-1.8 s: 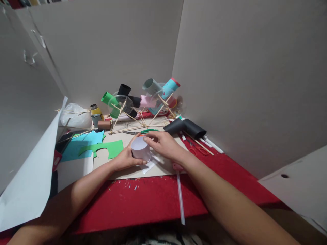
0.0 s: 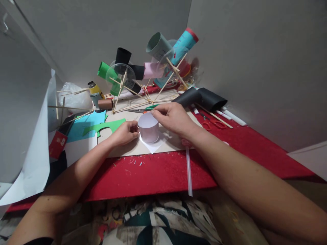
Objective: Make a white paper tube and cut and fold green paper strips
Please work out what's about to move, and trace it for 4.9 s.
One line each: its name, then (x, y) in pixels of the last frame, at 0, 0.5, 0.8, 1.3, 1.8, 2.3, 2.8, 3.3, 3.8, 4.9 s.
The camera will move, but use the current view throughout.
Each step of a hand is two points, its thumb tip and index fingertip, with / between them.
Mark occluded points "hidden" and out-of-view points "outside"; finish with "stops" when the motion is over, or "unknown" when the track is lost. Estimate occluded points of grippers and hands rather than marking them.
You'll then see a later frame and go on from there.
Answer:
white paper tube: (149, 128) (148, 128) (148, 128) (149, 124) (147, 125) (146, 126) (148, 129) (150, 133) (147, 116) (136, 120)
left hand: (138, 135)/(141, 134) (142, 141)/(151, 120) (151, 142)/(150, 110) (154, 137)/(152, 117) (154, 137)/(151, 122) (149, 141)/(149, 125) (135, 138)/(137, 137) (133, 142)/(137, 141) (122, 114)/(130, 121) (129, 124)/(134, 127)
right hand: (154, 112)/(159, 121) (151, 111)/(158, 121) (150, 110)/(152, 120) (153, 103)/(162, 116) (161, 94)/(155, 98) (142, 117)/(139, 110) (146, 120)/(141, 112) (153, 122)/(147, 119) (156, 105)/(156, 104) (185, 90)/(186, 89)

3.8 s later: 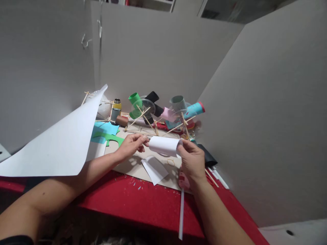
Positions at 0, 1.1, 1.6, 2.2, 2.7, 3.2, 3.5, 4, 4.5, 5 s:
white paper tube: (164, 146) (156, 146) (154, 148) (150, 156) (145, 159) (146, 161) (145, 161) (145, 161) (144, 155) (143, 154)
black paper tube: hidden (186, 147) (179, 140) (168, 140) (156, 142) (154, 144) (154, 145) (154, 145) (183, 132) (190, 137)
left hand: (147, 136)/(149, 144) (150, 147)/(151, 150) (150, 154)/(150, 158) (152, 165)/(154, 152) (151, 174)/(147, 143) (151, 175)/(149, 148) (150, 174)/(150, 148) (150, 175)/(150, 148) (149, 164)/(145, 148) (148, 160)/(144, 145)
right hand: (176, 142)/(174, 141) (193, 139)/(193, 139) (191, 140)/(190, 141) (177, 144)/(176, 147) (162, 144)/(159, 144) (157, 147)/(155, 147) (158, 147)/(155, 148) (157, 146)/(156, 148) (186, 129)/(187, 132) (187, 142)/(189, 142)

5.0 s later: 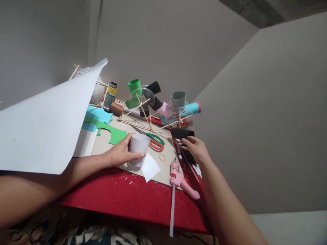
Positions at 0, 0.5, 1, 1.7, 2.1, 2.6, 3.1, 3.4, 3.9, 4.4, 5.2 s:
white paper tube: (138, 148) (139, 144) (147, 150) (176, 151) (175, 153) (179, 160) (148, 162) (144, 156) stops
small white paper square: (150, 167) (150, 167) (150, 167) (151, 166) (151, 167) (145, 151) (129, 154) (125, 155) (128, 155) (129, 158) (131, 160)
left hand: (145, 155)/(140, 138) (144, 143)/(137, 135) (149, 146)/(144, 139) (142, 164)/(135, 154) (141, 164)/(137, 155) (143, 141)/(139, 139) (134, 144)/(135, 145) (132, 144)/(135, 147) (131, 139)/(129, 148) (133, 144)/(135, 149) (133, 143)/(135, 146)
right hand: (181, 139)/(182, 139) (190, 142)/(189, 139) (156, 163)/(152, 143) (175, 158)/(170, 149) (175, 161)/(172, 154) (177, 165)/(173, 158) (160, 156)/(149, 151) (153, 150)/(145, 146) (149, 149)/(139, 143) (147, 149)/(136, 147) (148, 149)/(135, 143)

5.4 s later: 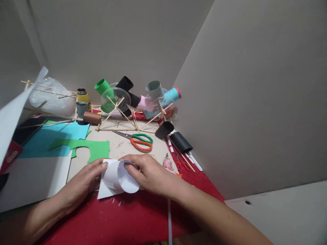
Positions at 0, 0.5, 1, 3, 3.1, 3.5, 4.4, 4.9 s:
white paper tube: (122, 176) (151, 147) (160, 139) (164, 141) stops
small white paper square: (106, 186) (107, 185) (107, 190) (108, 218) (120, 217) (129, 210) (123, 188) (116, 175)
pink hot glue gun: (169, 165) (169, 165) (169, 165) (183, 199) (172, 197) (168, 192) (155, 159) (166, 165)
left hand: (111, 164)/(117, 160) (113, 172)/(116, 167) (114, 176)/(117, 171) (108, 170)/(109, 156) (111, 169)/(110, 155) (112, 167)/(110, 156) (110, 168)/(112, 159) (110, 175)/(115, 164)
right hand: (129, 165)/(118, 168) (159, 145)/(154, 145) (169, 141)/(161, 132) (172, 213)/(167, 217) (166, 217)/(154, 194) (168, 215)/(155, 184) (151, 167)/(140, 147) (151, 170)/(144, 160)

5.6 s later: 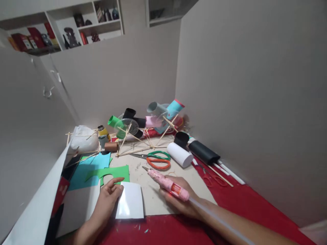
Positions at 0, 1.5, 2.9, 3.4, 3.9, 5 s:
white paper tube: (179, 154) (153, 144) (159, 177) (148, 161) (170, 146) (186, 147)
small white paper square: (130, 201) (182, 188) stops
pink hot glue gun: (169, 186) (213, 190) (188, 170) (200, 173) (197, 211) (190, 205)
left hand: (125, 185)/(125, 181) (157, 140)/(151, 137) (153, 157)/(152, 154) (146, 152)/(141, 143) (171, 153)/(176, 148) (183, 150)/(188, 136)
right hand: (161, 191)/(151, 180) (192, 186)/(184, 187) (176, 172)/(173, 166) (180, 171)/(175, 160) (192, 211)/(188, 208) (195, 219)/(188, 210)

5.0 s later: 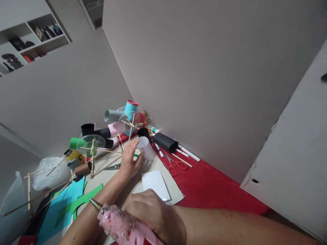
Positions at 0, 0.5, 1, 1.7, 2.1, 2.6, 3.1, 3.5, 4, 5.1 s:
white paper tube: (146, 148) (146, 148) (146, 148) (134, 145) (118, 162) (115, 174) (113, 175) (119, 173) (116, 176) (119, 180)
pink hot glue gun: (127, 228) (126, 229) (123, 229) (142, 221) (146, 196) (150, 171) (149, 168) (150, 164) (148, 170) hidden
left hand: (142, 154)/(140, 140) (146, 155)/(132, 135) (150, 152)/(132, 133) (134, 145)/(130, 139) (110, 158)/(117, 157) (107, 177)/(115, 169) (110, 186)/(100, 158) (112, 182)/(98, 160) (110, 184)/(114, 184) (116, 187)/(121, 187)
right hand: outside/(129, 232) (125, 240)/(128, 231) (123, 240)/(129, 231) (124, 235)/(134, 224) unknown

